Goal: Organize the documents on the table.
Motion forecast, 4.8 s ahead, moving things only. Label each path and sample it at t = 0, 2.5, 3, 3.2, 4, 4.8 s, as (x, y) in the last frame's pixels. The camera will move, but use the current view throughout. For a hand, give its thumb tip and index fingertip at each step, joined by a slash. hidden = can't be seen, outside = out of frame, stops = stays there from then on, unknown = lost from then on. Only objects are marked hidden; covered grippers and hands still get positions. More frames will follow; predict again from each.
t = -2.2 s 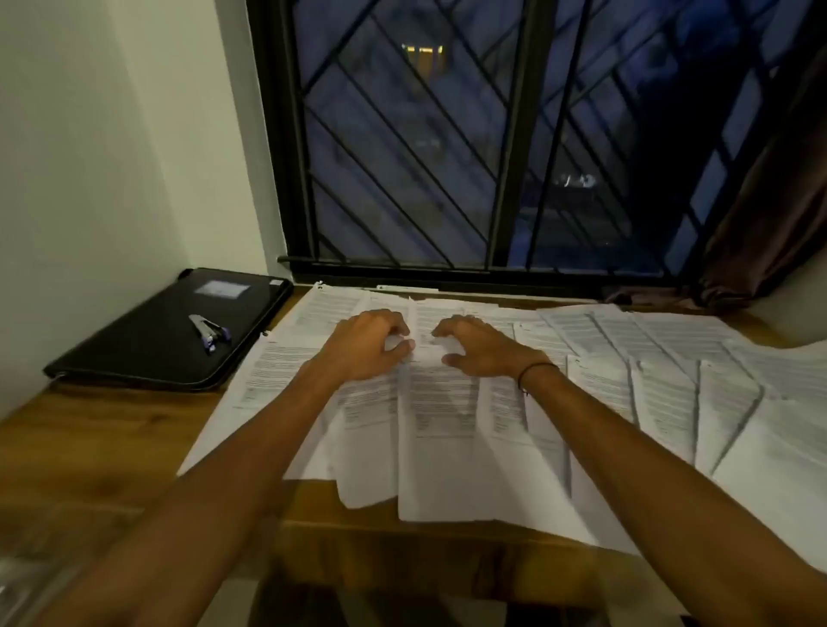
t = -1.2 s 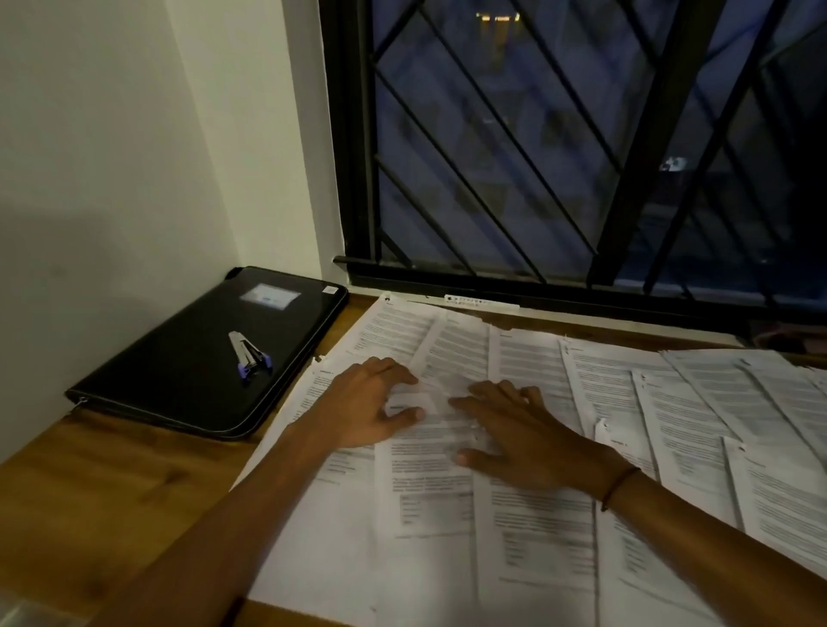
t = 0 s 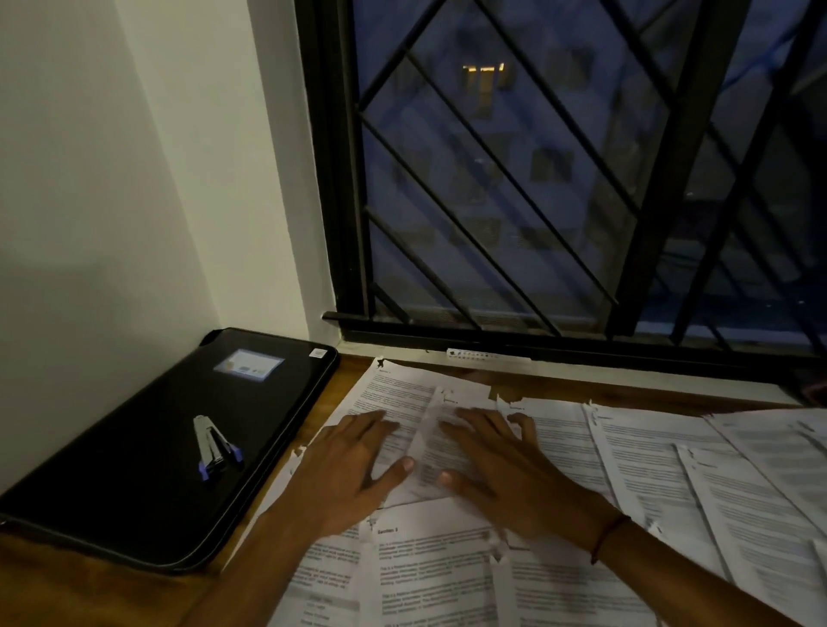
printed paper set with torn corner: (394, 398) (422, 343) (409, 474) (411, 478) (413, 437) (478, 395)
left hand: (410, 456)/(400, 413) (365, 283)/(366, 287) (380, 400)/(370, 408) (378, 401)/(367, 408) (401, 361)/(380, 369) (454, 330)/(457, 331)
right hand: (446, 471)/(442, 420) (520, 458)/(510, 411) (544, 488)/(545, 434) (540, 487)/(540, 433) (584, 490)/(585, 442) (700, 465)/(725, 441)

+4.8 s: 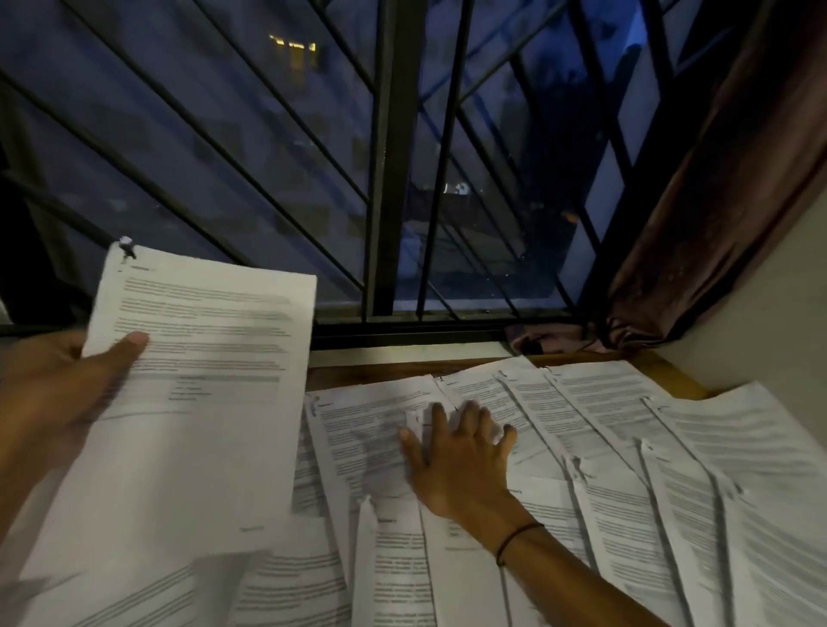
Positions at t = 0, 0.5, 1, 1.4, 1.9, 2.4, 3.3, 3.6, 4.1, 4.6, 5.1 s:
printed paper set with torn corner: (191, 407) (254, 424) (292, 444) (313, 447) (365, 437) (383, 400) (365, 307) (324, 319) (313, 407) (335, 394) (369, 423)
printed paper sheet: (488, 392) (488, 392) (488, 392) (492, 409) (443, 315) hidden hidden hidden hidden hidden hidden
printed paper sheet: (549, 520) (549, 520) (549, 520) (549, 520) (549, 520) (549, 520) (549, 520) (549, 520) (549, 520) (549, 520) outside
left hand: (147, 334)/(158, 334) (229, 349)/(229, 347) (274, 362)/(278, 362) (292, 372)/(296, 371) (335, 359)/(338, 356) (340, 329)/(340, 333) (321, 304)/(321, 298) (277, 302)/(274, 295) (290, 379)/(284, 374) (318, 367)/(309, 358) (352, 394)/(343, 369)
right hand: (407, 430)/(439, 400) (412, 440)/(438, 409) (479, 408)/(455, 353) (467, 368)/(458, 355) (412, 279)/(417, 280) (382, 256)/(397, 270) (382, 336)/(390, 312) (420, 373)/(418, 347) (459, 450)/(451, 378) (506, 493)/(487, 437) (508, 492)/(505, 467)

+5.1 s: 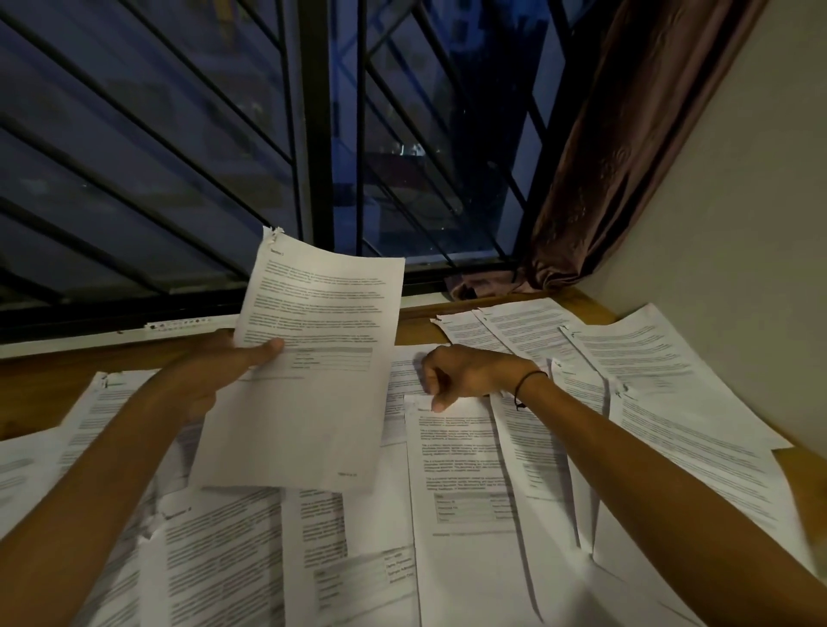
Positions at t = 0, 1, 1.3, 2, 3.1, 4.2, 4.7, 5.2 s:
printed paper set with torn corner: (308, 365) (341, 395) (310, 339) (286, 292) (249, 270) (149, 321) (143, 349) (101, 392)
left hand: (287, 339)/(280, 321) (306, 347)/(301, 326) (265, 310)/(265, 310) (252, 269)/(240, 256) (210, 278)/(210, 275) (19, 320)/(32, 311) (19, 341)/(29, 337) outside
right hand: (436, 411)/(433, 391) (369, 243)/(375, 255) (382, 315)/(372, 301) (324, 310)/(322, 275) (290, 281)/(296, 268) (222, 307)/(235, 282) (227, 324)/(238, 305) (192, 337)/(206, 313)

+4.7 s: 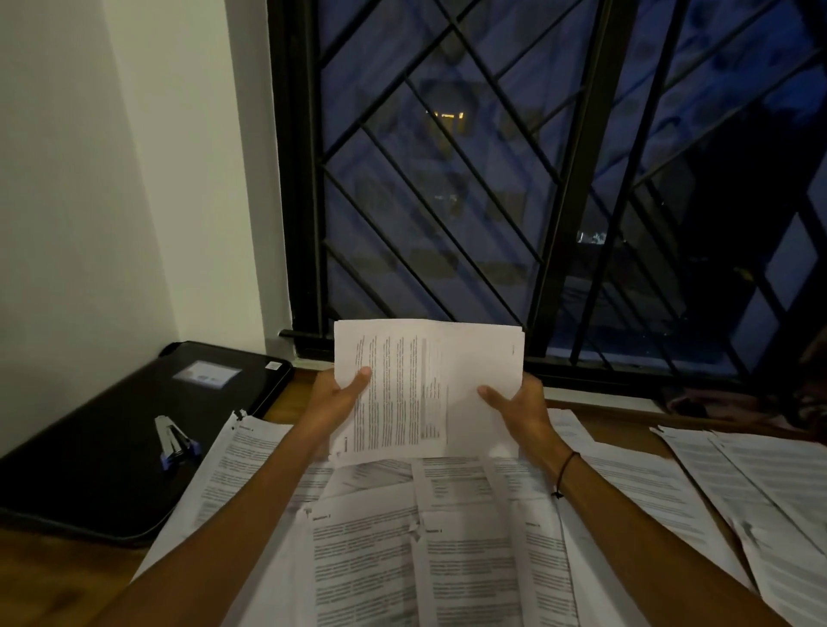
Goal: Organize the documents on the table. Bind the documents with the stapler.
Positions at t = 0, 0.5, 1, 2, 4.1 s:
small silver and blue stapler: (174, 441) (174, 441) (174, 441) (174, 441) (186, 408)
printed paper set with torn corner: (426, 390) (396, 414) (383, 389) (381, 397) (324, 506)
left hand: (370, 367)/(371, 365) (309, 367)/(313, 363) (308, 383)/(308, 371) (300, 357)/(311, 355) (276, 434)/(273, 440)
right hand: (481, 386)/(491, 372) (457, 390)/(467, 373) (451, 380)/(459, 364) (438, 372)/(450, 359) (170, 398)/(182, 400)

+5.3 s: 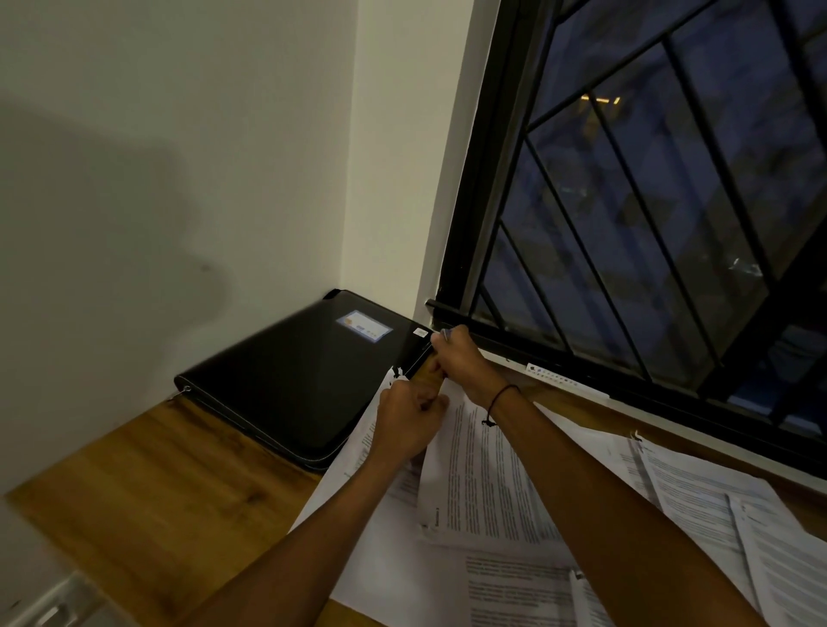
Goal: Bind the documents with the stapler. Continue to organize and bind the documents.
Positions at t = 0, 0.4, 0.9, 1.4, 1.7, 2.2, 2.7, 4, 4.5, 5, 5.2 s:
small silver and blue stapler: (443, 339) (446, 359) hidden hidden hidden (484, 340) (501, 388) (363, 313) (351, 337) stops
printed paper set with torn corner: (498, 481) (492, 477) (490, 480) (493, 488) (495, 492) (500, 473) (462, 462) (310, 356) (302, 351) stops
left hand: (442, 395)/(441, 410) (442, 393)/(448, 400) (442, 390)/(444, 405) (446, 392)/(445, 407) (450, 391)/(438, 416) (441, 391)/(438, 406) (416, 343)/(407, 360) (324, 343)/(307, 333) (354, 356)/(344, 346) (387, 408)/(371, 379) (389, 407)/(369, 379)
right hand: (438, 333)/(443, 336) (450, 326)/(449, 336) (444, 331)/(439, 342) (439, 337)/(435, 344) (446, 331)/(439, 351) (459, 320)/(465, 329) (478, 413)/(483, 392) (360, 325)/(378, 314) (407, 340)/(415, 333) (443, 431)/(453, 408) (455, 429)/(469, 395)

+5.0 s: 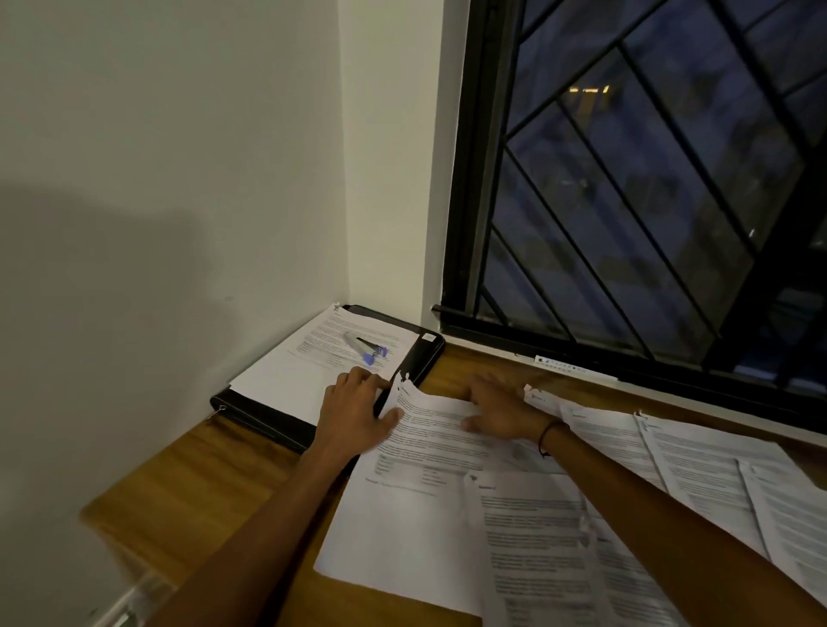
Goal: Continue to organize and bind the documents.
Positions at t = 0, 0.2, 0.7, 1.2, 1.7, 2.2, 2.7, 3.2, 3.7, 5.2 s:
printed paper sheet: (532, 549) (532, 549) (532, 549) (532, 549) (532, 549) (542, 600) (492, 559) (433, 521) (433, 456) (466, 338)
printed paper sheet: (411, 491) (411, 491) (411, 491) (411, 491) (411, 491) (411, 491) (411, 491) (389, 429) (385, 381) hidden
left hand: (403, 408)/(387, 384) (405, 407)/(385, 383) (451, 403)/(429, 371) (523, 437)/(492, 404) (522, 440)/(493, 408) (476, 405)/(466, 408) (387, 400)/(371, 404) (395, 398)/(382, 400) (382, 363)/(381, 374) (433, 306)/(429, 300)
right hand: (458, 425)/(465, 403) (469, 421)/(479, 390) (520, 423)/(538, 385) (554, 430)/(560, 391) (552, 442)/(559, 390) (518, 510)/(504, 465) (477, 447)/(497, 442) (446, 438)/(466, 435) (452, 384)/(471, 377) (479, 337)/(480, 316)

